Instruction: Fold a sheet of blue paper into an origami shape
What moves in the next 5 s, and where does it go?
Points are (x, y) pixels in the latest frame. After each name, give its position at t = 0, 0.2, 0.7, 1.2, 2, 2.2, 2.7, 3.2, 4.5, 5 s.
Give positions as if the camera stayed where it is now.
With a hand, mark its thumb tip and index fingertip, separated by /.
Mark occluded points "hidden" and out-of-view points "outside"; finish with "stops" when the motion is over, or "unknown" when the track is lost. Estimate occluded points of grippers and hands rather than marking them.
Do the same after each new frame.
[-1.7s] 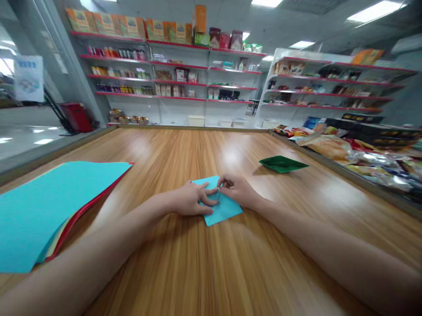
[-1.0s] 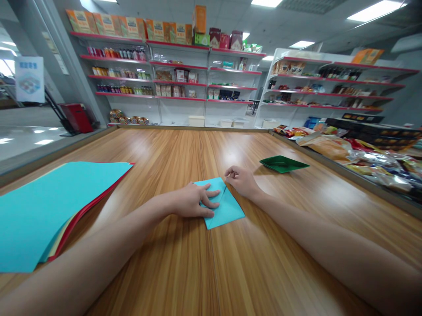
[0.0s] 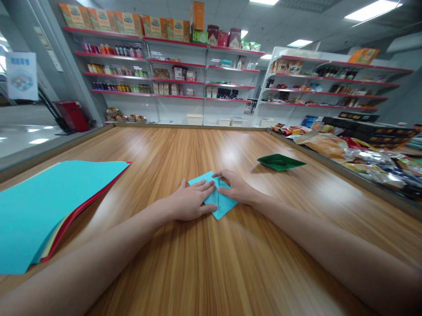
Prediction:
left hand: (219, 209)/(219, 186) (218, 209)/(220, 187) (218, 210)/(220, 188) (219, 214)/(222, 195) (220, 219)/(221, 191) unknown
right hand: (221, 188)/(214, 178) (220, 192)/(214, 178) (221, 192)/(214, 177) (220, 198)/(212, 179) (218, 207)/(209, 180) (218, 208)/(208, 181) (218, 217)/(207, 181) (218, 216)/(206, 182) (219, 222)/(205, 187) (217, 219)/(205, 188)

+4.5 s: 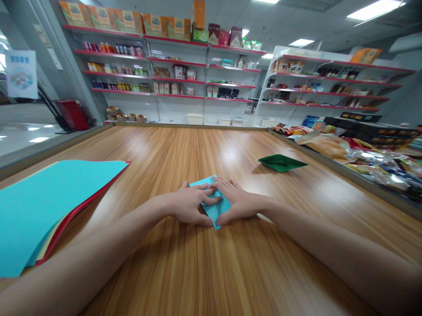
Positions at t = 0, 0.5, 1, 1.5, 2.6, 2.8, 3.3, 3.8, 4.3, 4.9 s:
folded light blue paper: (216, 199) (216, 201) (216, 205) (215, 206) (218, 207) stops
left hand: (214, 230)/(225, 200) (215, 230)/(225, 204) (214, 236)/(223, 219) (213, 234)/(218, 223) (212, 234)/(221, 219) (210, 234)/(221, 219) (212, 235)/(221, 219) (216, 227)/(216, 224) (219, 220)/(215, 225) (223, 217)/(211, 225)

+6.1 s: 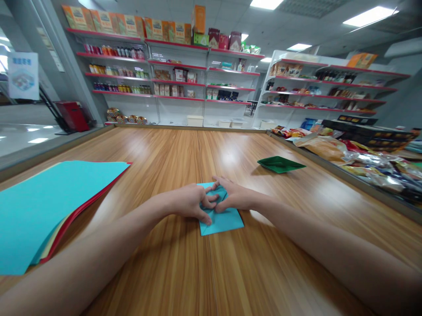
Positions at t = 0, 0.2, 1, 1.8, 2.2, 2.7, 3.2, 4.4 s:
left hand: (209, 226)/(217, 217) (211, 226)/(207, 225) (211, 228)/(215, 219) (209, 227)/(219, 215) (213, 227)/(225, 212) (214, 226)/(224, 212) (213, 227)/(228, 213) (212, 225)/(228, 207)

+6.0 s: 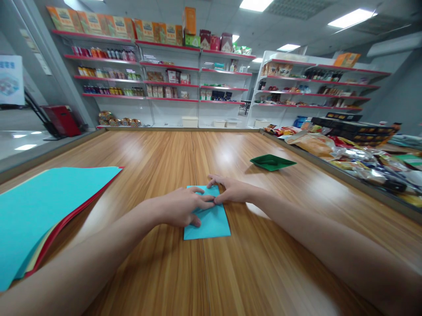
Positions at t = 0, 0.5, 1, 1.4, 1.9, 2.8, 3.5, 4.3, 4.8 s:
left hand: (200, 228)/(219, 210) (198, 227)/(219, 210) (197, 227)/(217, 210) (197, 227)/(217, 210) (198, 228)/(218, 207) (197, 227)/(222, 202) (198, 227)/(222, 201) (198, 227)/(220, 202) (193, 228)/(217, 199)

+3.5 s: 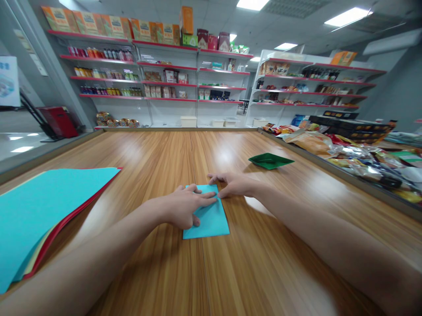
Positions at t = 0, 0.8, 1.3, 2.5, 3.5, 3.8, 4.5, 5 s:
folded light blue paper: (205, 210) (205, 210) (204, 210) (204, 200) (207, 197) (208, 195) (211, 172) (211, 171)
left hand: (197, 225)/(221, 200) (197, 226)/(219, 201) (192, 226)/(216, 198) (192, 211)/(204, 187) (198, 214)/(205, 186) (203, 212)/(204, 183) (203, 183)/(202, 178) (204, 181)/(200, 183)
right hand: (220, 199)/(209, 188) (220, 197)/(210, 189) (218, 198)/(209, 189) (201, 222)/(197, 180) (205, 194)/(208, 178) (211, 184)/(213, 178) (221, 164)/(224, 163) (210, 183)/(205, 174)

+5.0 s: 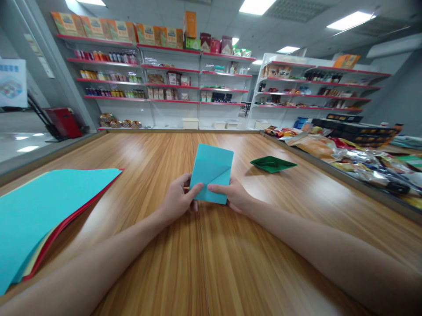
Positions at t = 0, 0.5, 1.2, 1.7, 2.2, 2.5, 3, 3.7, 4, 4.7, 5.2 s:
folded light blue paper: (212, 175) (211, 177) (209, 178) (215, 176) (214, 177) (215, 176) (215, 177) (220, 173) (220, 174) (216, 181) (217, 175)
left hand: (205, 185)/(200, 187) (209, 194)/(201, 202) (204, 191)/(198, 201) (209, 194)/(199, 213) (207, 196)/(205, 205) (209, 196)/(203, 212) (208, 198)/(201, 214) (205, 191)/(201, 203) (204, 200)/(205, 209) (210, 202)/(198, 216) (209, 194)/(203, 207)
right hand: (211, 187)/(206, 177) (212, 184)/(206, 180) (220, 178)/(206, 177) (213, 185)/(208, 179) (212, 188)/(209, 180) (212, 188)/(209, 181) (222, 170)/(214, 172) (219, 172)/(214, 170) (221, 171)/(216, 171) (216, 179)/(208, 180) (211, 190)/(208, 181)

